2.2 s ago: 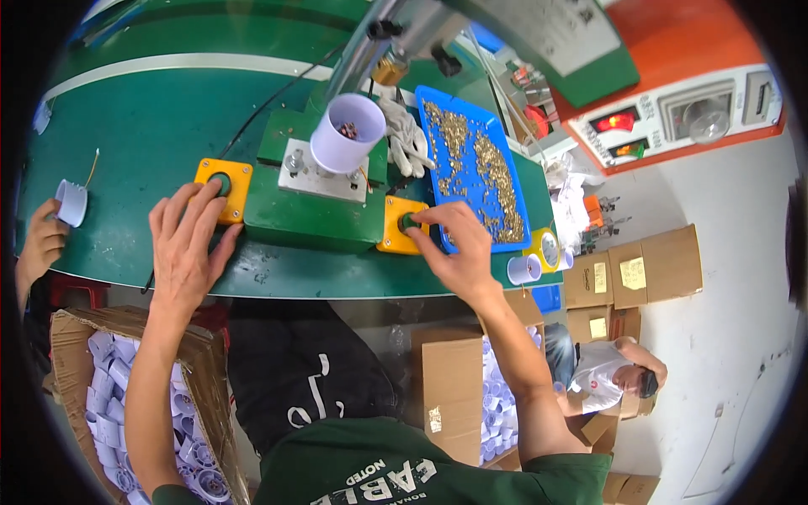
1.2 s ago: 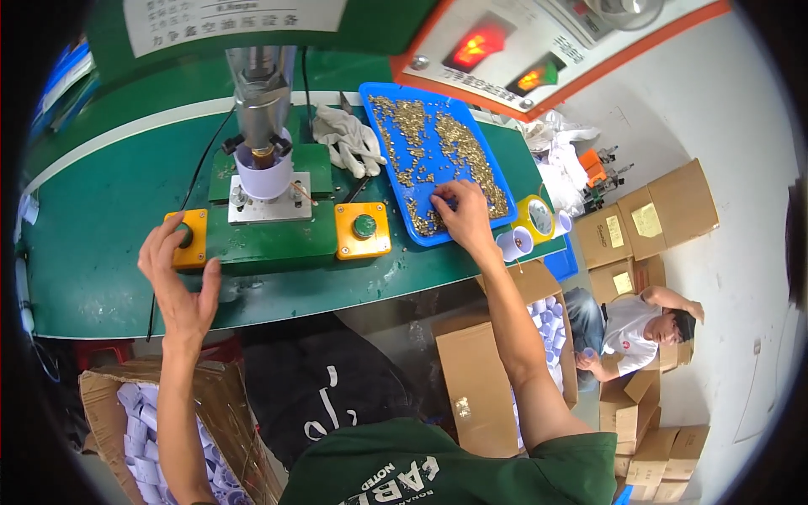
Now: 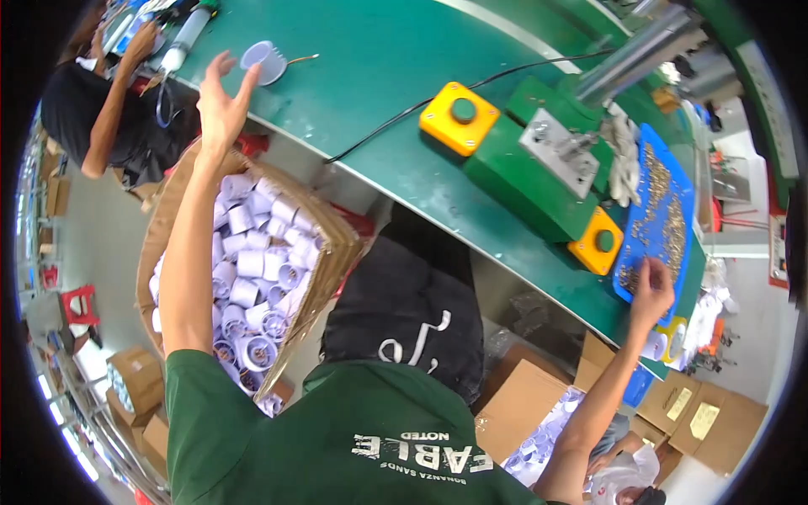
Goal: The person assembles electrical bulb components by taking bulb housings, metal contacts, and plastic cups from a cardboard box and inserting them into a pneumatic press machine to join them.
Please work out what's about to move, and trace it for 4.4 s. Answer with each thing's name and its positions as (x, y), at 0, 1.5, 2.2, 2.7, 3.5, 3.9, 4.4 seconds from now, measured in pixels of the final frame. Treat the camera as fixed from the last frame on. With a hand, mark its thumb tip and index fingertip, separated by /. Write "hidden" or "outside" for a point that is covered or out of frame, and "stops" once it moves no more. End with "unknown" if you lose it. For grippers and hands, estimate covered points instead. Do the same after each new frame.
white plastic bulb housing with wire: hidden (213, 175) (497, 60) (473, 97) (501, 188) (593, 318) (594, 369)
left hand: (250, 67)/(225, 58) (209, 176)/(212, 155) (485, 22)/(508, 47) (474, 126)/(487, 57) (493, 219)/(517, 168) (577, 334)/(619, 299) (581, 382)/(614, 358)

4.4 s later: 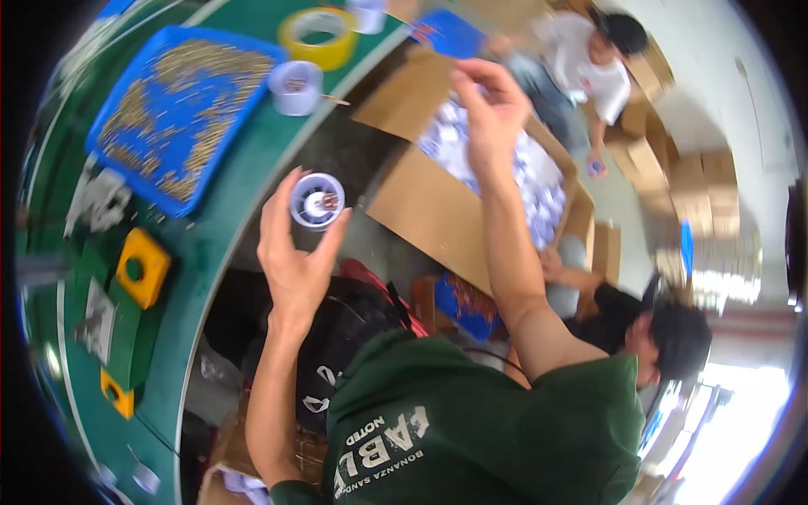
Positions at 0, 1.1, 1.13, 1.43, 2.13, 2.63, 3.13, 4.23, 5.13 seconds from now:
white plastic bulb housing with wire: (317, 201) (422, 232) (426, 226) (466, 196) hidden hidden hidden hidden hidden
white plastic bulb housing with wire: hidden hidden hidden hidden hidden hidden hidden (77, 398) (48, 354)
left hand: (339, 214)/(300, 173) (433, 235)/(410, 221) (437, 229)/(412, 216) (471, 203)/(447, 189) (259, 379)/(246, 364) (301, 478)/(276, 479) (325, 496)/(298, 492) (71, 416)/(66, 382) unknown
right hand: (454, 78)/(457, 69) (530, 188)/(530, 181) (527, 196)/(527, 189) (528, 220)/(528, 212) (430, 220)/(427, 212) (378, 161)/(370, 153) (339, 173)/(331, 164) (233, 194)/(224, 184) (216, 203)/(204, 194)

